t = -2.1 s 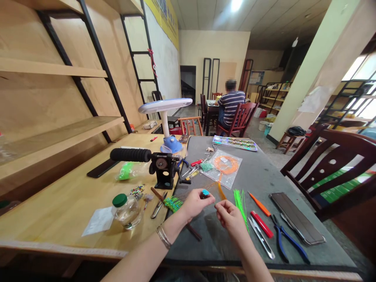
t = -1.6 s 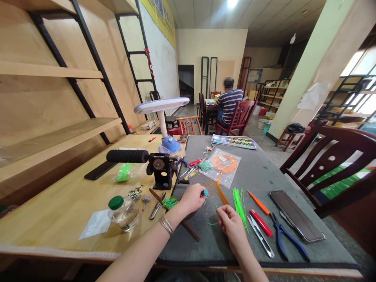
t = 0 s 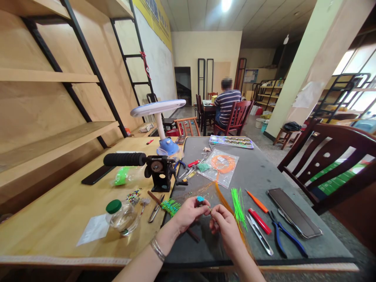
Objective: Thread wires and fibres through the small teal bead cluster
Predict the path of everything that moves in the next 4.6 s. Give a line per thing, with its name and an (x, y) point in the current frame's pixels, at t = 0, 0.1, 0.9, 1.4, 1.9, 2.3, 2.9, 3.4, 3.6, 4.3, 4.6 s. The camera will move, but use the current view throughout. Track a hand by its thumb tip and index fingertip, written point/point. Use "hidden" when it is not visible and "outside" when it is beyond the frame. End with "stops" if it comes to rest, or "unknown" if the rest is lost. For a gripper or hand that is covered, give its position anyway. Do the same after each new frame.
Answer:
teal bead cluster: (200, 201) (200, 201) (202, 202) (204, 201) (208, 207) (206, 204) (207, 204) (206, 204) (207, 204) (214, 211) (204, 199)
thin green fibre strand: (210, 210) (210, 210) (213, 207) (216, 205) (218, 212) (216, 213) (216, 212) (216, 213) (216, 212) (219, 211) (217, 207)
left hand: (212, 207)/(210, 207) (212, 207)/(210, 207) (214, 206)/(213, 208) (215, 206)/(215, 205) (219, 214)/(218, 215) (217, 212)/(216, 210) (219, 213)/(217, 211) (220, 215)/(217, 213) (218, 212)/(216, 211) (215, 215)/(224, 211) (219, 208)/(216, 203)
right hand: (211, 209)/(212, 216) (211, 209)/(212, 216) (215, 208)/(214, 209) (217, 205)/(218, 211) (223, 205)/(223, 210) (218, 213)/(220, 221) (217, 211)/(218, 219) (217, 213)/(217, 217) (217, 213)/(218, 218) (218, 209)/(221, 218) (219, 210)/(218, 209)

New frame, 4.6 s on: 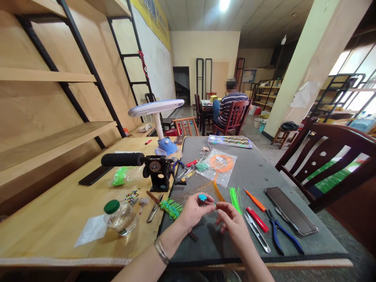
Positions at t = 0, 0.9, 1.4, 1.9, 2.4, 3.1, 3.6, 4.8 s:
teal bead cluster: (202, 198) (206, 204) (203, 203) (210, 213) (208, 206) (206, 206) (204, 203) (205, 202)
orange-handled needle tool: (255, 201) (255, 201) (255, 201) (255, 201) (255, 201) (255, 201) (254, 200) (221, 219)
left hand: (217, 207)/(214, 202) (216, 210)/(217, 209) (212, 206)/(212, 210) (215, 214)/(220, 216) (215, 210)/(215, 214) (215, 209)/(213, 213) stops
right hand: (217, 209)/(216, 208) (217, 211)/(218, 216) (227, 209)/(226, 214) (218, 211)/(219, 218) (221, 211)/(219, 216) (222, 210)/(222, 213) (260, 205)/(260, 204) (220, 220)/(216, 215)

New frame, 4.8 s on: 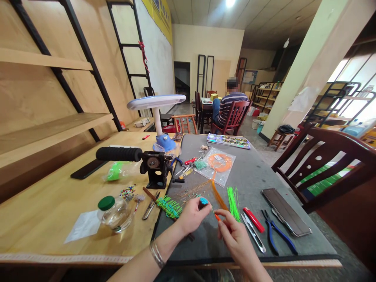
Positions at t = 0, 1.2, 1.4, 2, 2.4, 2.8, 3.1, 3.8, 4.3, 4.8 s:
teal bead cluster: (203, 201) (206, 203) (211, 206) (212, 212) (206, 206) (206, 206) (206, 206) (206, 207) (207, 207) (215, 220)
thin green fibre strand: (213, 211) (213, 211) (215, 213) (214, 212) (214, 211) (214, 212) (215, 212) (214, 213) (216, 213) (223, 227)
orange-handled needle tool: (220, 219) (220, 218) (224, 221) (222, 221) (224, 222) (224, 222) (225, 222) (224, 223) (223, 222) (236, 238)
left hand: (212, 206)/(211, 210) (215, 210)/(212, 214) (213, 212)/(212, 215) (211, 213)/(213, 215) (214, 208)/(213, 214) (215, 209)/(212, 214) (216, 209)/(213, 214) (215, 211)/(213, 215) (217, 211)/(215, 215) (225, 233)/(227, 223)
right hand: (218, 220)/(214, 214) (221, 222)/(214, 214) (225, 224)/(216, 218) (220, 219)/(215, 217) (219, 219)/(216, 219) (220, 221)/(216, 220) (221, 221)/(216, 220) (220, 222)/(216, 222) (221, 220)/(218, 223) (230, 235)/(226, 236)

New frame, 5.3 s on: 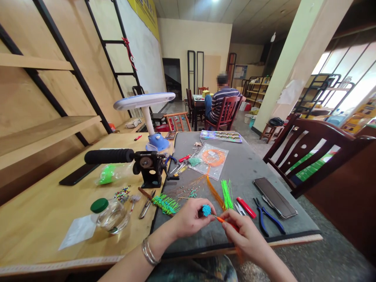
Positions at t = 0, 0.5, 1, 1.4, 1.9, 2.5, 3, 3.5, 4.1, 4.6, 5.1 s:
teal bead cluster: (206, 210) (203, 203) (201, 200) (200, 199) (198, 195) (200, 196) (208, 204) (208, 207) (207, 203) (215, 207) (211, 205)
thin green fibre strand: (215, 217) (214, 210) hidden hidden hidden (211, 202) (216, 205) (217, 207) (217, 203) (223, 210) (220, 208)
orange-handled needle tool: (224, 222) (222, 217) (244, 191) (249, 196) stops
blue-handled pliers: (265, 216) (265, 216) (264, 214) (262, 213) (240, 214) (223, 217) (224, 215) (224, 214) (227, 216) (234, 227) (230, 228)
left hand: (215, 218)/(216, 217) (214, 211)/(213, 212) (213, 207)/(211, 210) (212, 205)/(209, 209) (212, 201)/(210, 205) (213, 204)/(211, 205) (214, 211)/(214, 213) (215, 214)/(215, 217) (214, 208)/(217, 209) (222, 214)/(225, 211) (222, 214)/(219, 216)
right hand: (222, 222)/(219, 227) (221, 216)/(218, 222) (247, 191)/(243, 189) (261, 219)/(266, 210) (242, 221)/(240, 210) (225, 226)/(221, 214) (223, 221)/(221, 218) (223, 220)/(221, 216) (224, 223)/(223, 218) (230, 231)/(228, 225) (226, 233)/(224, 227)

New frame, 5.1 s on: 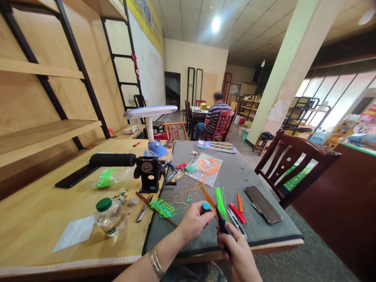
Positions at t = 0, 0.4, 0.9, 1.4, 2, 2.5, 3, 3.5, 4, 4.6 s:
teal bead cluster: (206, 207) (204, 205) (207, 208) (208, 210) (206, 209) (202, 211) stops
thin green fibre strand: (214, 210) (211, 210) (215, 214) (215, 215) (215, 213) (214, 215) (213, 217) (212, 219) (213, 219) (213, 215)
blue-handled pliers: (222, 225) (218, 228) (224, 228) (223, 230) (226, 230) (254, 214) (257, 219) stops
silver thread snips: (237, 223) (237, 223) (237, 223) (237, 223) (237, 223) (237, 223) (233, 217) (216, 222) (216, 221) (233, 220)
right hand: (219, 233)/(217, 229) (215, 237)/(214, 231) (220, 237)/(219, 231) (219, 240)/(218, 234) (223, 236)/(222, 230) (253, 218)/(258, 215) (238, 221)/(236, 223) (215, 225)/(213, 227) (218, 222)/(216, 234) (231, 219)/(230, 223)

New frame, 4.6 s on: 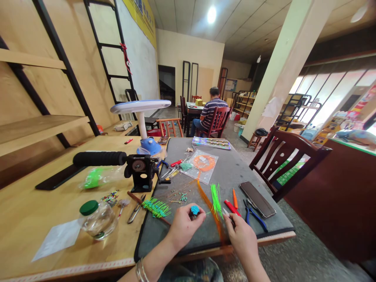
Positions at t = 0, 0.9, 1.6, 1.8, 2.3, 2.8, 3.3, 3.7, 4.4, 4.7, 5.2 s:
teal bead cluster: (194, 211) (198, 208) (199, 208) (199, 208) (199, 208) (199, 208) (199, 207) (198, 204) (192, 201) stops
thin green fibre strand: (208, 213) (208, 208) (208, 211) (208, 211) (209, 211) (209, 211) (209, 210) (209, 208) (205, 206) stops
red lighter: (232, 208) (223, 211) (214, 218) (214, 218) (214, 218) (214, 218) (214, 217) (213, 215) (234, 203) stops
left hand: (206, 213)/(205, 219) (205, 209)/(207, 212) (207, 210)/(206, 216) (207, 210)/(206, 216) (207, 209)/(206, 216) (207, 210)/(206, 216) (208, 208)/(206, 216) (207, 206)/(205, 213) (204, 203)/(201, 210) (202, 202)/(199, 209) (203, 205)/(201, 200)
right hand: (226, 216)/(226, 219) (223, 204)/(220, 213) (214, 206)/(209, 223) (214, 207)/(209, 224) (214, 206)/(209, 224) (214, 206)/(209, 223) (213, 204)/(209, 222) (213, 203)/(208, 221) (231, 202)/(230, 203) (231, 204)/(232, 204) (208, 210)/(204, 200)

